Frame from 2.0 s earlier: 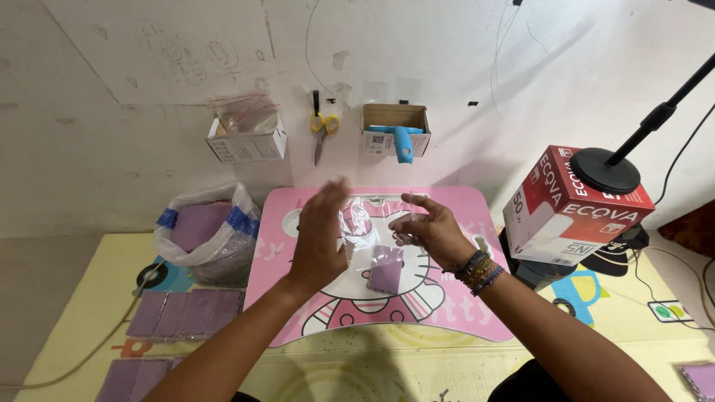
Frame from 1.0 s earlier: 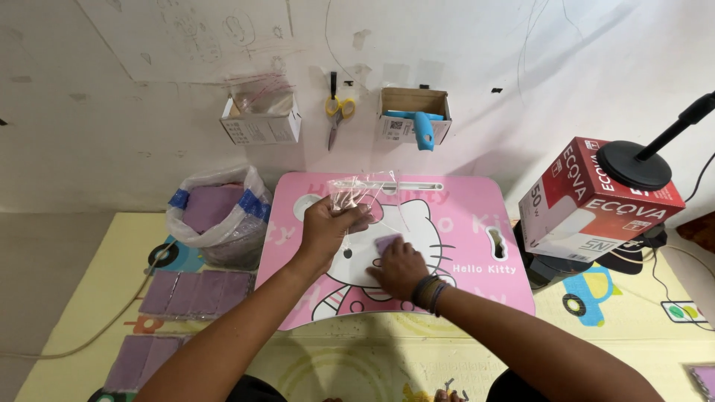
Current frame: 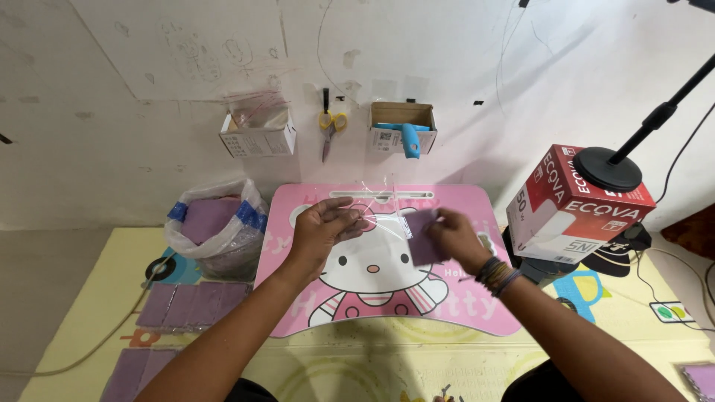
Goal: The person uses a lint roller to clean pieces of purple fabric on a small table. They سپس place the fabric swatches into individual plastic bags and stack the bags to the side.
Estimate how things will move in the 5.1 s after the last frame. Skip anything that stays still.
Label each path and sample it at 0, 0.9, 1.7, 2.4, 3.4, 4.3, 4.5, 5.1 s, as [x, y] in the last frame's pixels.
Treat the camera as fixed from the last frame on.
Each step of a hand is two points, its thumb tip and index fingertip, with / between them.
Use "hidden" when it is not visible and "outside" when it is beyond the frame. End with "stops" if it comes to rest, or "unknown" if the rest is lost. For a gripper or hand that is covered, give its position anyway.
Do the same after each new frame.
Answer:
folded purple fabric swatch: [426, 238] [438, 206] [427, 218] [423, 222] [420, 226] [419, 227] [418, 227] [410, 231]
small clear plastic bag: [374, 212] [393, 213] [386, 219] [385, 224] [384, 232] stops
left hand: [358, 214]/[353, 201] [386, 219]/[380, 206] [380, 221]/[375, 207] [379, 218]/[382, 206] [358, 201]/[390, 202] [356, 205]/[389, 208] [361, 203]/[395, 207] [367, 200]/[395, 205]
right hand: [433, 227]/[425, 223] [439, 198]/[445, 192] [427, 212]/[430, 206] [424, 216]/[426, 208] [416, 217]/[420, 212] [412, 221]/[417, 210] stops

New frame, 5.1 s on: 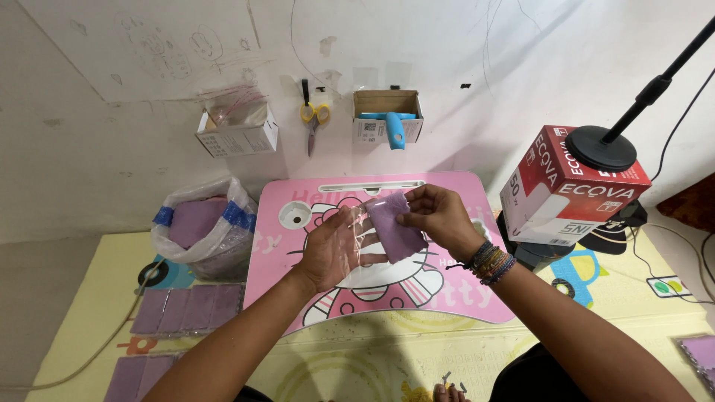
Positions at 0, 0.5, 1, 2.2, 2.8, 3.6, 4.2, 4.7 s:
folded purple fabric swatch: [395, 228] [385, 230] [373, 236] [362, 235] [362, 237] [374, 252] [373, 221] [378, 223]
small clear plastic bag: [370, 234] [370, 236] [370, 237] [367, 234] [367, 235] [377, 247] [375, 212] [378, 213]
left hand: [348, 200]/[378, 202] [347, 196]/[379, 201] [343, 201]/[380, 199] [339, 197]/[379, 199] [347, 199]/[389, 201] [375, 235]/[376, 222] [359, 202]/[360, 192] [358, 206]/[361, 196]
right hand: [398, 220]/[404, 201] [395, 219]/[397, 209] [384, 224]/[389, 213] [393, 223]/[387, 209] [386, 231]/[377, 206] [394, 238]/[383, 218] [396, 212]/[391, 196] [407, 207]/[396, 198]

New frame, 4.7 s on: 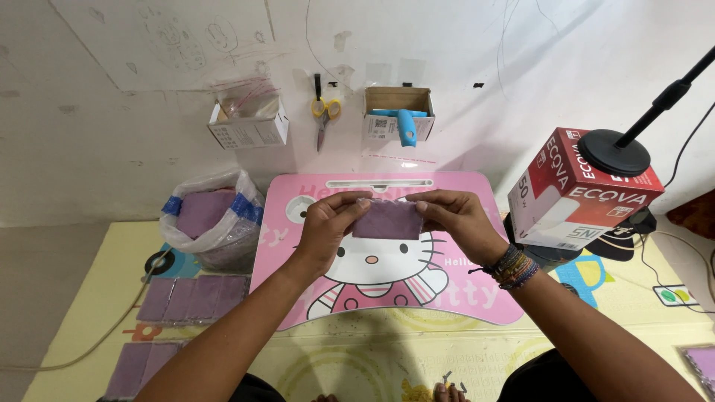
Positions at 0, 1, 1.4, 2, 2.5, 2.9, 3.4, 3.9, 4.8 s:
folded purple fabric swatch: [387, 220] [391, 224] [391, 224] [396, 225] [396, 229] [394, 227] [392, 218] [392, 212] [405, 216]
small clear plastic bag: [388, 210] [391, 214] [391, 215] [396, 218] [397, 226] [394, 227] [392, 218] [392, 212] [405, 216]
left hand: [368, 202]/[371, 192] [370, 207]/[370, 197] [369, 206]/[369, 197] [365, 210]/[366, 197] [360, 211]/[368, 204] [371, 216]/[366, 199] [370, 217]/[366, 203] [368, 218]/[365, 203] [380, 222]/[390, 214]
right hand: [416, 205]/[406, 195] [423, 209]/[413, 198] [423, 206]/[415, 195] [431, 204]/[421, 195] [436, 205]/[423, 203] [421, 215]/[419, 203] [418, 224]/[412, 190] [419, 223]/[416, 188] [428, 207]/[426, 187]

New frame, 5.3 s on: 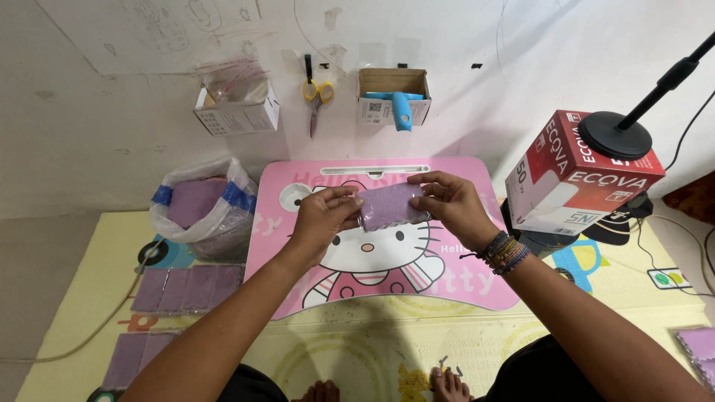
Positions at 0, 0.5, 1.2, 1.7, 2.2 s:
folded purple fabric swatch: [392, 207] [391, 210] [348, 179] [144, 229] [149, 289]
small clear plastic bag: [392, 207] [391, 210] [348, 179] [144, 229] [149, 289]
left hand: [362, 200]/[356, 190] [361, 208]/[355, 190] [319, 182]/[316, 165] [115, 248]/[103, 239] [142, 304]/[134, 301]
right hand: [412, 201]/[410, 178] [410, 204]/[411, 185] [416, 194]/[416, 167] [379, 226]/[375, 208] [266, 277]/[260, 260]

